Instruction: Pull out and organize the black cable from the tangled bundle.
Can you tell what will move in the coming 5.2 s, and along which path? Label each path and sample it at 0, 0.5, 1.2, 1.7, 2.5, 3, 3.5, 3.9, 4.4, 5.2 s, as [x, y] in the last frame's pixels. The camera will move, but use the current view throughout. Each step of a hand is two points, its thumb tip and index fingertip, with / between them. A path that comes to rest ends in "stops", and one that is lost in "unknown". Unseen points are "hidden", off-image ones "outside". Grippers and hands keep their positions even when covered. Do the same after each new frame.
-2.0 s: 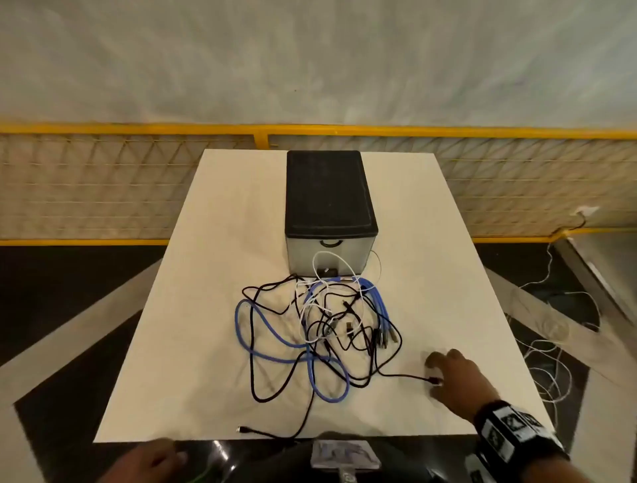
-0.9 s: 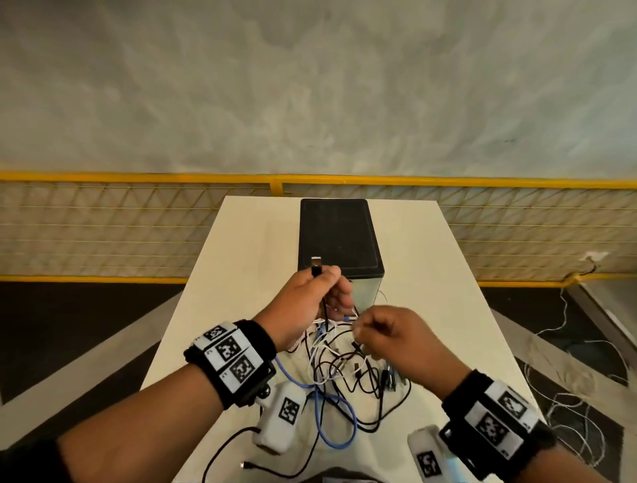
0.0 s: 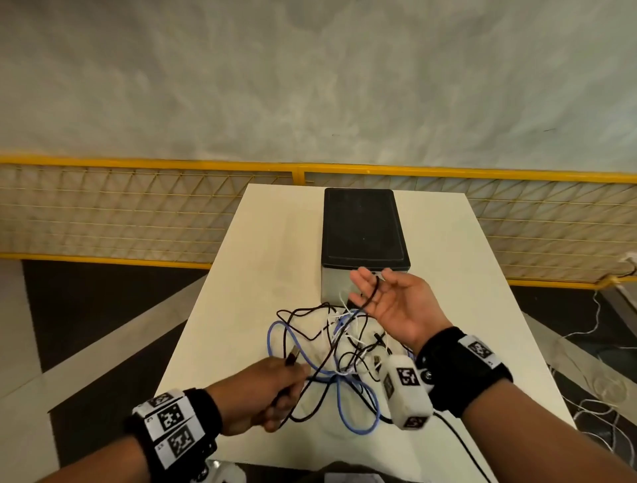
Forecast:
black USB cable: [336, 341] [357, 311] [336, 390] [342, 394] [333, 428] [316, 460] [302, 377] [291, 343] [348, 316] [340, 292]
black audio cable: [353, 359] [353, 359] [353, 359] [353, 359] [370, 354] [377, 352] [377, 346] [386, 333] [362, 337] [357, 334]
left hand: [306, 364]/[290, 390] [359, 299]/[355, 310] [307, 454]/[298, 458] [283, 439]/[305, 418] [336, 407]/[326, 399] [297, 446]/[329, 446] [288, 359]/[304, 357] [320, 262]/[343, 267] [370, 271]/[396, 296] [349, 250]/[375, 254]
right hand: [376, 275]/[380, 273] [369, 308]/[354, 301] [361, 320]/[351, 324] [390, 303]/[384, 302] [383, 315]/[378, 308] [408, 352]/[398, 352] [415, 344]/[413, 349] [405, 312]/[397, 311] [366, 337]/[363, 353] [382, 326]/[367, 349]

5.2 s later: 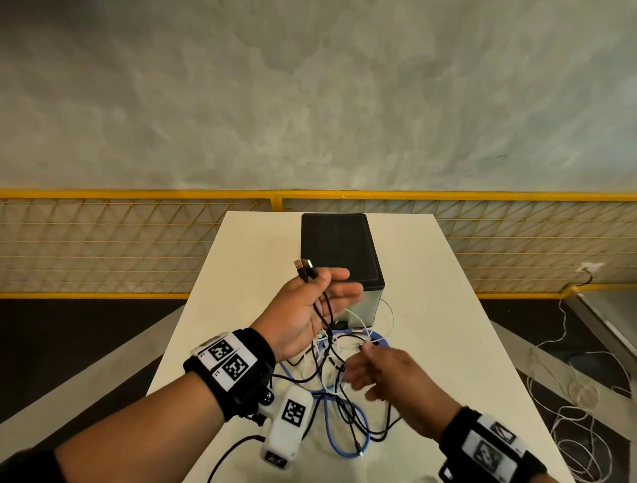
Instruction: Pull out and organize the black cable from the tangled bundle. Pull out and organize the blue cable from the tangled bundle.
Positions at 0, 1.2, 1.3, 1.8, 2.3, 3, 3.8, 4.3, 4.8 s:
black USB cable: [317, 314] [266, 432] [255, 417] [319, 372] [309, 411] [288, 395] [312, 336] [299, 335] [284, 381]
black audio cable: [333, 354] [340, 385] [359, 393] [351, 392] [326, 441] [313, 437] [311, 402] [312, 392] [324, 409]
blue cable: [326, 396] [326, 396] [326, 396] [326, 396] [326, 396] [327, 361] [315, 335] [323, 324] hidden
left hand: [324, 273]/[347, 276] [297, 417]/[288, 439] [292, 394]/[278, 409] [349, 359]/[345, 348] [328, 385]/[331, 407] [304, 351]/[313, 373] [346, 302]/[363, 302] [312, 281]/[333, 292] [313, 351]/[305, 381]
right hand: [359, 344]/[346, 369] [389, 301]/[380, 300] [381, 307]/[372, 307] [349, 308]/[328, 317] [356, 366]/[350, 371] [364, 362]/[358, 359] [353, 292]/[344, 276] [336, 317]/[330, 337] [364, 299]/[363, 301]

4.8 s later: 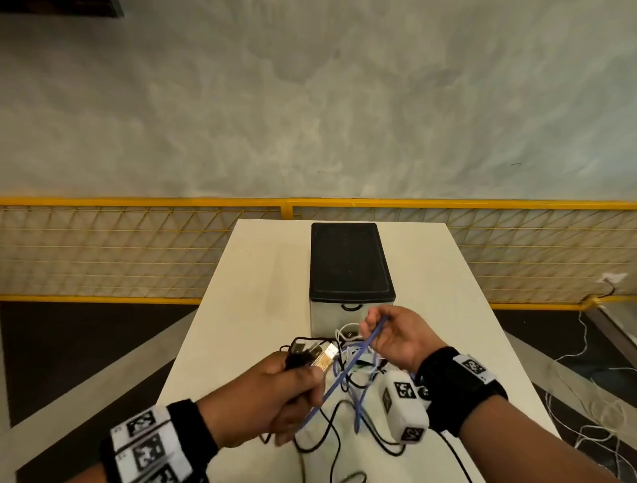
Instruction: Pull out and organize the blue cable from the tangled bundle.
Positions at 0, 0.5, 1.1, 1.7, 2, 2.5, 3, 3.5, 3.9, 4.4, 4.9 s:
black USB cable: [294, 398] [330, 363] [278, 438] [290, 442] [263, 447] [329, 435] [323, 443] [258, 440] [309, 421] [294, 437] [257, 446]
black audio cable: [333, 428] [340, 419] [294, 454] [302, 463] [315, 460] [336, 455] [331, 458] [264, 455] [317, 441] [305, 457] [264, 463]
blue cable: hidden [334, 402] [354, 414] [359, 396] [355, 398] [368, 392] [356, 403] [328, 396] [351, 377] [362, 398] [318, 418]
short blue multi-strand cable: [370, 364] hidden hidden hidden hidden hidden hidden hidden hidden [358, 350] [355, 369]
left hand: [323, 367]/[315, 398] [357, 328]/[354, 328] [326, 390]/[311, 388] [336, 412]/[332, 410] [298, 472]/[295, 461] [368, 369]/[365, 367] [356, 368]/[354, 367] [334, 397]/[318, 391] [354, 350]/[355, 352] [342, 388]/[339, 386] [326, 394]/[315, 399]
right hand: [375, 311]/[374, 314] [355, 312]/[334, 313] [374, 312]/[358, 312] [366, 321]/[346, 328] [377, 329]/[361, 329] [367, 321]/[351, 326] [356, 319]/[336, 332] [362, 325]/[342, 333] [359, 323]/[336, 342] [362, 335]/[348, 343] [365, 345]/[356, 342]

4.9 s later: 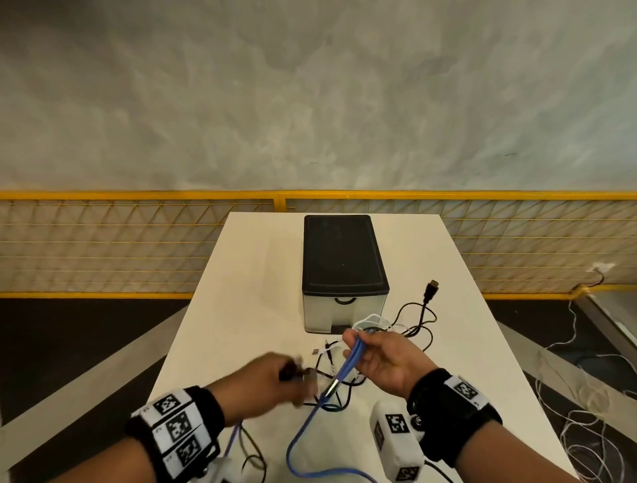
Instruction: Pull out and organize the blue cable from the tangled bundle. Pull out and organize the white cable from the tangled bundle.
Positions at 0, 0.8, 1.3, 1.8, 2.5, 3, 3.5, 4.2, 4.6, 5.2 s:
black USB cable: [249, 443] [268, 443] [299, 407] [312, 373] [335, 363] [315, 368] [313, 361] [289, 409] [239, 459] [314, 444]
black audio cable: [256, 460] [280, 461] [316, 413] [343, 380] [341, 367] [325, 367] [317, 361] [296, 409] [245, 446] [317, 449]
blue cable: [297, 438] [307, 456] [294, 407] [316, 365] [345, 355] [337, 357] [323, 346] [296, 409] [221, 452] [298, 440]
thick black HDMI cable: [338, 403] [338, 403] [338, 403] [338, 403] [395, 320] [355, 333] [358, 360] [330, 362] [315, 394] [335, 402]
short blue multi-strand cable: [348, 364] [352, 431] hidden hidden hidden hidden hidden hidden hidden hidden
left hand: [319, 389]/[308, 394] [320, 385]/[301, 381] [334, 303]/[323, 338] [345, 299]/[358, 306] [354, 268]/[373, 273] [335, 274]/[361, 287] [311, 264]/[333, 274] [321, 325]/[313, 346] [294, 380]/[272, 403] [352, 384]/[341, 382]
right hand: [359, 338]/[350, 336] [358, 391]/[351, 379] [370, 414]/[373, 422] [452, 322]/[449, 322] [378, 275]/[388, 270] [360, 304]/[359, 302] [379, 372]/[380, 373] [349, 314]/[337, 322] [363, 319]/[352, 323] [356, 333]/[341, 334]

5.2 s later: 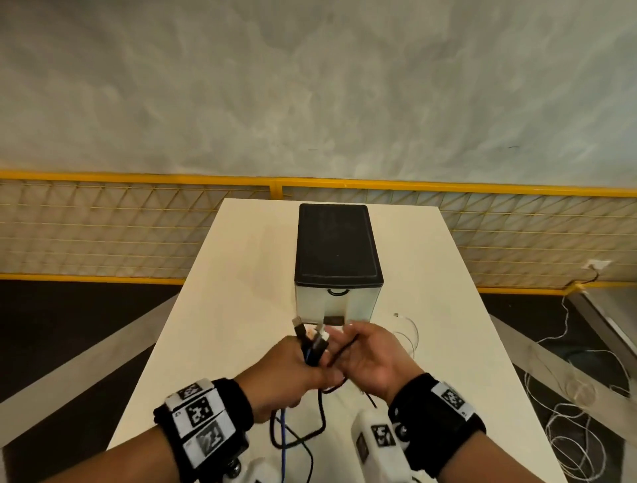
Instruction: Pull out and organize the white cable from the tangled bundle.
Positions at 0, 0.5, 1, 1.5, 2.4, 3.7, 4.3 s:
black USB cable: [299, 438] [236, 460] [295, 424] [260, 440] [295, 441] [264, 417] [279, 414]
black audio cable: [302, 443] [262, 429] [295, 424] [263, 441] [295, 446] [257, 366] [274, 364]
blue cable: [283, 433] [257, 439] [283, 399] [249, 445] [281, 415] [245, 407] [267, 384]
thick black HDMI cable: [320, 398] [324, 397] [324, 394] [319, 384] [325, 391] [294, 411] [306, 399]
thin black USB cable: [352, 359] [352, 359] [352, 359] [352, 359] [352, 359] [352, 359] [369, 380]
white cable: [398, 339] [398, 339] [398, 339] [398, 339] [383, 313] [376, 354] [376, 354]
left hand: [340, 378]/[329, 376] [291, 459]/[283, 452] [338, 343]/[339, 338] [313, 421]/[303, 412] [340, 377]/[332, 369] [272, 283]/[273, 314] [302, 297]/[299, 328]
right hand: [347, 326]/[332, 327] [365, 318]/[354, 315] [340, 312]/[322, 313] [368, 306]/[356, 305] [353, 301]/[342, 304] outside/[394, 482] [364, 396]/[365, 386]

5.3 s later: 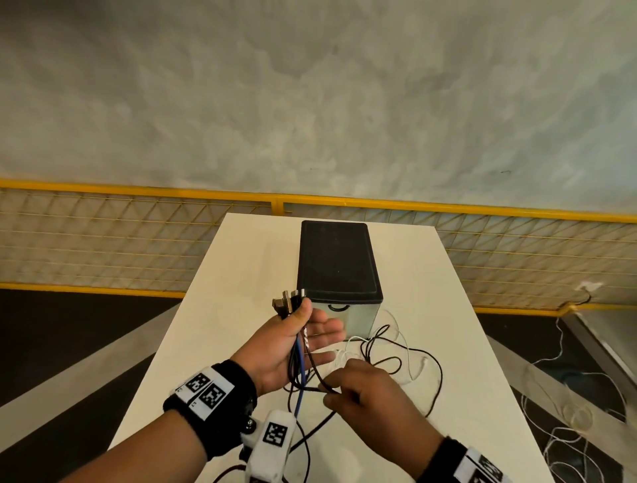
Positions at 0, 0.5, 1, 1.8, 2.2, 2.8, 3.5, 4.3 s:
black USB cable: [299, 423] [283, 427] [264, 409] [242, 428] [277, 443] [281, 429] [260, 465] [281, 460]
black audio cable: [294, 378] [272, 401] [246, 342] [233, 392] [276, 417] [294, 390] [268, 455] [292, 450]
blue cable: [302, 373] [270, 411] [260, 414] [228, 418] [265, 432] [272, 420] [248, 465] [282, 454]
thick black HDMI cable: [318, 413] [308, 407] [288, 407] [263, 403] [298, 431] [313, 425] [290, 470] [286, 465]
thin black USB cable: [343, 383] [339, 381] [335, 375] [325, 327] [336, 390] [347, 396] [332, 402] [338, 396]
white cable: [388, 354] [388, 354] [388, 354] [388, 354] [388, 354] [388, 354] [374, 319] [409, 349]
left hand: [310, 301]/[327, 320] [277, 299]/[281, 321] [327, 343]/[324, 342] [253, 325]/[255, 326] [318, 381]/[313, 377] [333, 351]/[326, 357] [311, 404]/[299, 407] [310, 480]/[305, 473]
right hand: [324, 399]/[316, 387] [373, 392]/[373, 394] [345, 363]/[338, 364] [390, 337]/[395, 326] [346, 331]/[328, 356] [354, 330]/[335, 335] [361, 330]/[349, 332] [368, 319]/[357, 316]

